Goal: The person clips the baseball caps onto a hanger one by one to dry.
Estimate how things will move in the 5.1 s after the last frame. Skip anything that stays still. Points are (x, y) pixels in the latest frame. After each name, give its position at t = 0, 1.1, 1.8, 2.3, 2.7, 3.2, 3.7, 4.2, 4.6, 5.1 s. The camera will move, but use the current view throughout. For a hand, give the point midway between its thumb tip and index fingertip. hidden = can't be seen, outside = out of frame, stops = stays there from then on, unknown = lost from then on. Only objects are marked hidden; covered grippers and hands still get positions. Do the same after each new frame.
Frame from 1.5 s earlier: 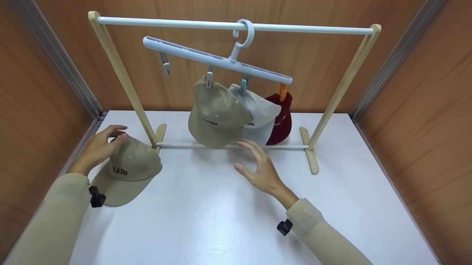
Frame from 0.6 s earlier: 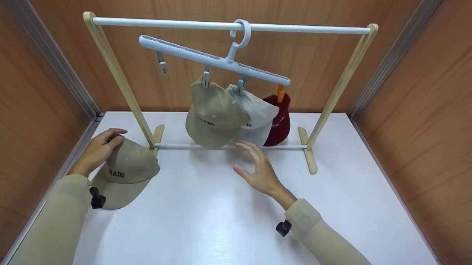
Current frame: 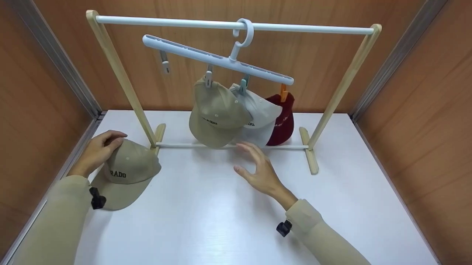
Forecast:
khaki baseball cap with black lettering: (128, 173) (132, 177) (143, 177) (152, 175) (163, 173) (169, 170) (172, 171) (174, 168) (171, 163) (175, 153)
left hand: (120, 137) (123, 142) (131, 142) (136, 141) (144, 141) (150, 138) (153, 140) (157, 135) (155, 129) (158, 122)
right hand: (232, 155) (232, 156) (232, 156) (227, 156) (220, 155) (197, 148) (178, 145) (170, 139) (168, 134) (174, 126)

